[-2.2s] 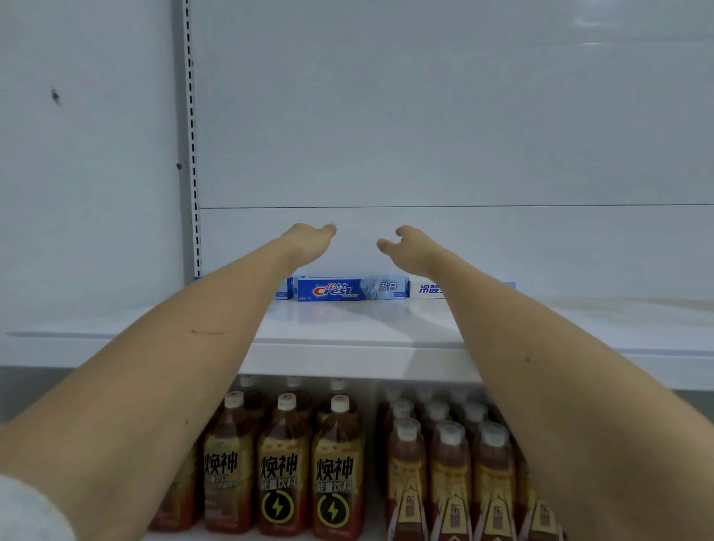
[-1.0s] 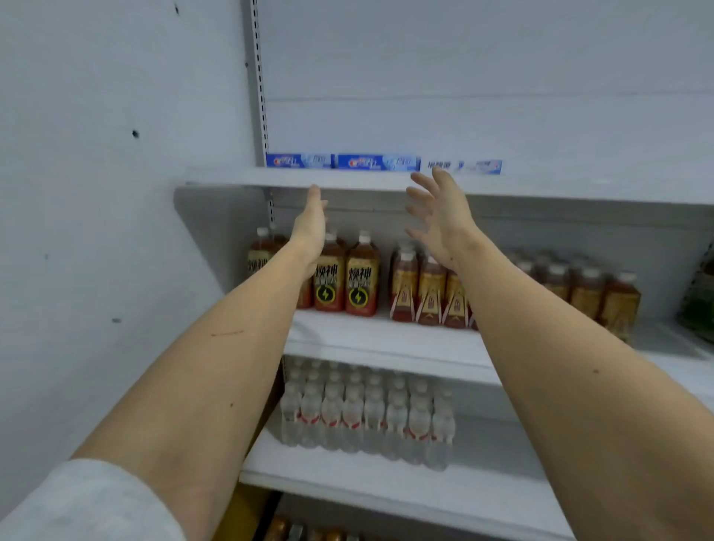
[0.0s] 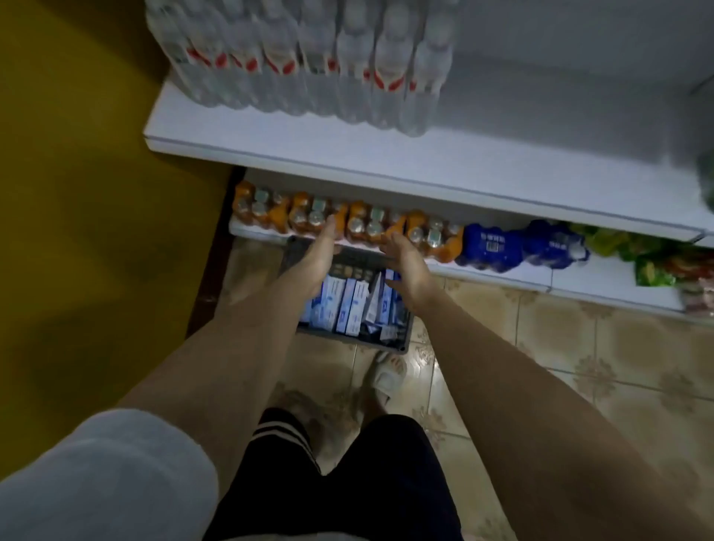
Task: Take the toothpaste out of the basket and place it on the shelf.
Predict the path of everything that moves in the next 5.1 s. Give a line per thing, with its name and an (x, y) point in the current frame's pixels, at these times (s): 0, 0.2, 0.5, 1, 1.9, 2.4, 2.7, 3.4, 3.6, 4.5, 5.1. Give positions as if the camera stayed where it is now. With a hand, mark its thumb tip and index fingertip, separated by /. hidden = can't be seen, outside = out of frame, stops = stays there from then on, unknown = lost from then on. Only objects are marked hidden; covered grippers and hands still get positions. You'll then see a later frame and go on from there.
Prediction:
blue Crest toothpaste box: (386, 297) (386, 297) (386, 297) (387, 292) (387, 296) (381, 274) (357, 248) (185, 12) outside hidden hidden
left hand: (336, 219)/(344, 236) (360, 260)/(363, 272) (374, 286)/(372, 297) (383, 297)/(384, 304) (377, 309)/(374, 301) (370, 267)/(367, 277) (353, 248)/(355, 258) (221, 54)/(237, 50) outside unknown
right hand: (394, 236)/(385, 241) (400, 278)/(393, 284) (396, 298)/(390, 306) (386, 303)/(384, 303) (390, 293)/(392, 300) (389, 263)/(387, 267) (367, 237)/(360, 237) (264, 30)/(255, 57) outside unknown

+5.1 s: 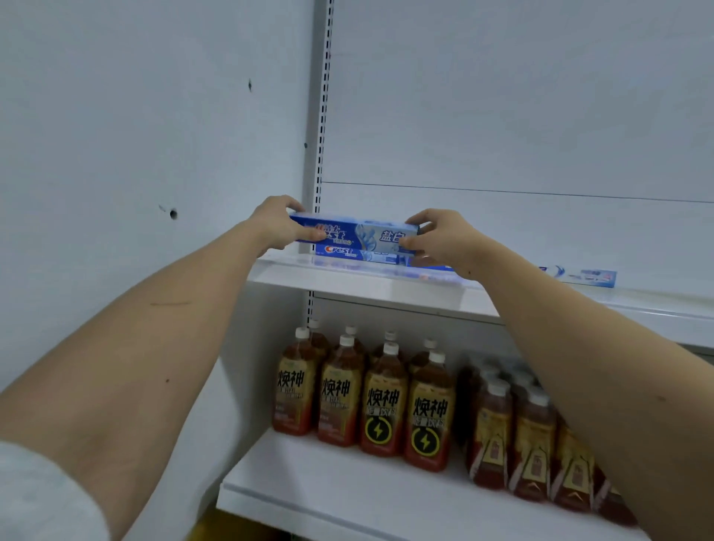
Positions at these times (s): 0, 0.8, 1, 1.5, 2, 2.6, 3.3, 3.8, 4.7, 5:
blue Crest toothpaste box: (354, 234) (347, 249) stops
left hand: (325, 233)/(304, 215) (329, 254)/(308, 235) (331, 254)/(312, 237) (347, 194)/(320, 208) (367, 163)/(359, 196) (360, 358)/(364, 361) outside outside outside outside
right hand: (402, 245)/(406, 232) (385, 254)/(392, 255) (388, 250)/(391, 255) (399, 219)/(408, 226) (503, 193)/(470, 212) (506, 401)/(461, 391) outside outside outside outside

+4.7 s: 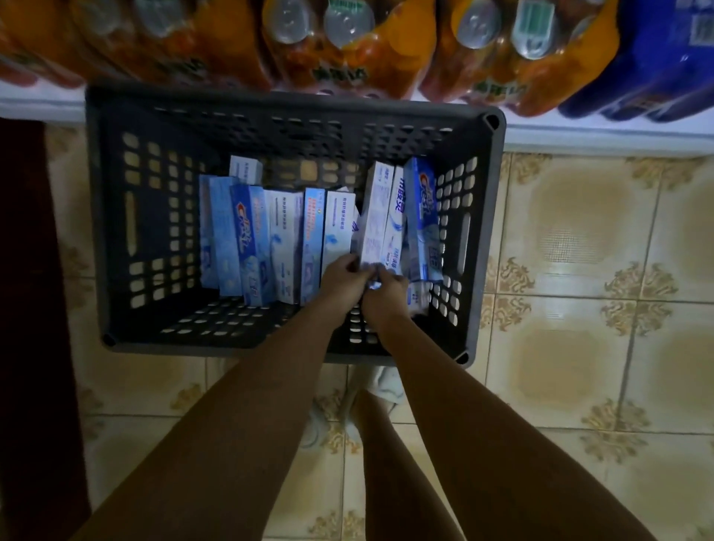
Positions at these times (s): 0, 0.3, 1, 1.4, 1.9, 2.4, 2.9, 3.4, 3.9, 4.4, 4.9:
white Lengsuanling toothpaste box: (376, 219) (365, 220) (363, 205) hidden hidden hidden hidden hidden hidden hidden hidden
left hand: (372, 266)/(373, 262) (371, 265)/(365, 260) (333, 279)/(344, 262) unknown
right hand: (371, 287)/(375, 271) (379, 296)/(368, 261) (360, 229)/(364, 222) unknown

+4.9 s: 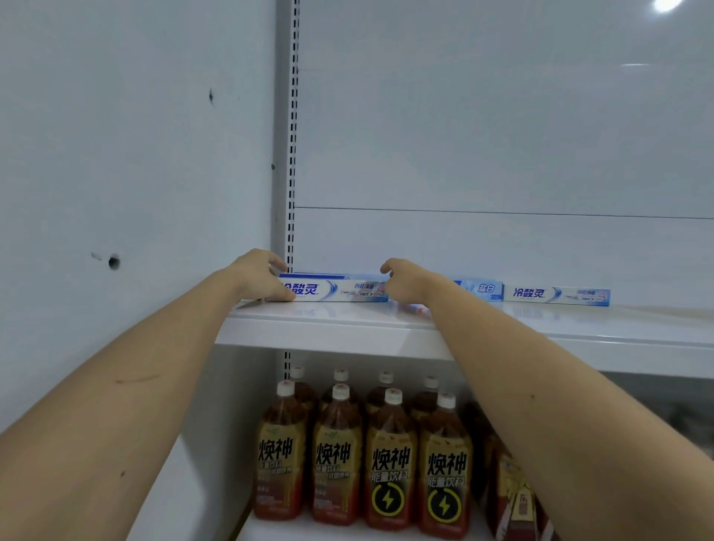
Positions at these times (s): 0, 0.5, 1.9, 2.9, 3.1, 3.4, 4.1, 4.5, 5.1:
white Lengsuanling toothpaste box: (335, 290) (343, 290) (341, 270) (570, 268) (626, 249) (696, 285) outside (689, 297) (713, 298)
left hand: (295, 296)/(285, 271) (345, 228)/(341, 254) (292, 264)/(290, 263) (494, 264)/(458, 245) (544, 256)/(516, 236) (616, 299)/(592, 260) (664, 303)/(634, 285) (641, 303)/(614, 285) (680, 231)/(619, 248)
right hand: (388, 284)/(385, 268) (425, 248)/(420, 249) unknown

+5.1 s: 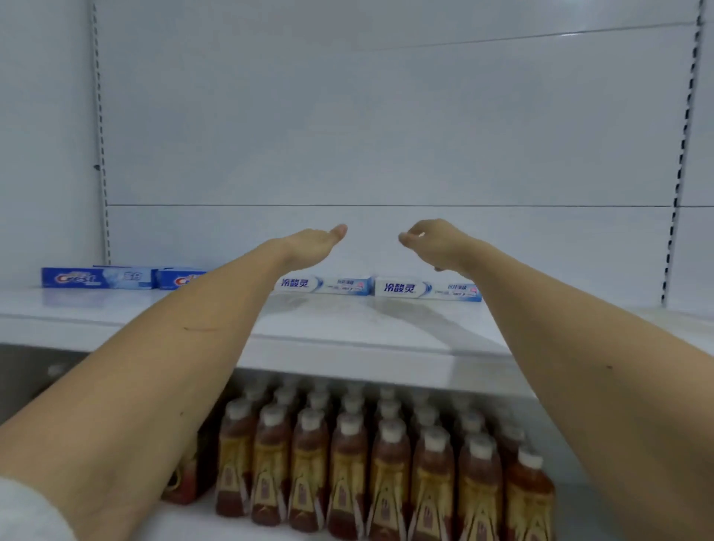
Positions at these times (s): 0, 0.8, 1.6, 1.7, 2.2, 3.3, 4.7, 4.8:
left hand: (338, 223)/(326, 240) outside outside outside outside outside outside outside
right hand: (399, 232)/(403, 243) outside/(8, 502) outside outside outside outside outside outside

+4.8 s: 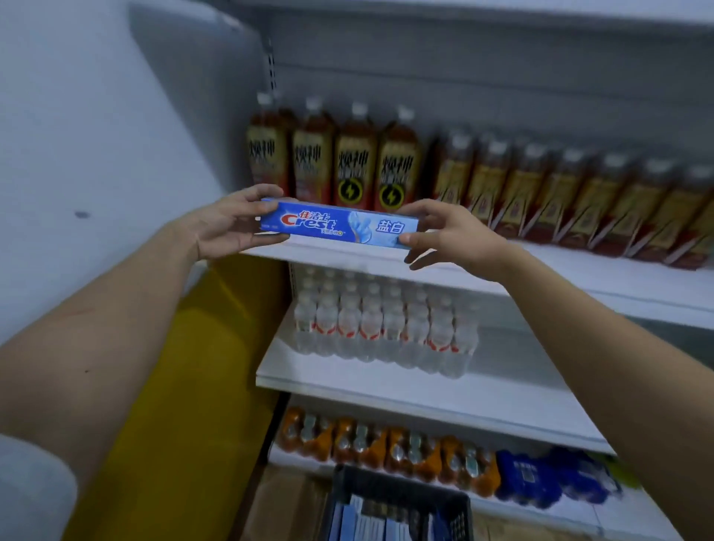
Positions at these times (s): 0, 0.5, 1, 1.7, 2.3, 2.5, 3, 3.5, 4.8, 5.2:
blue Crest toothpaste box: (338, 223) outside outside outside outside outside outside outside hidden hidden
left hand: (275, 205)/(281, 193) outside outside outside outside outside outside outside (394, 444)/(393, 456) (400, 519)/(396, 531)
right hand: (405, 237)/(400, 216) outside outside outside outside outside outside outside (446, 456)/(434, 462) outside

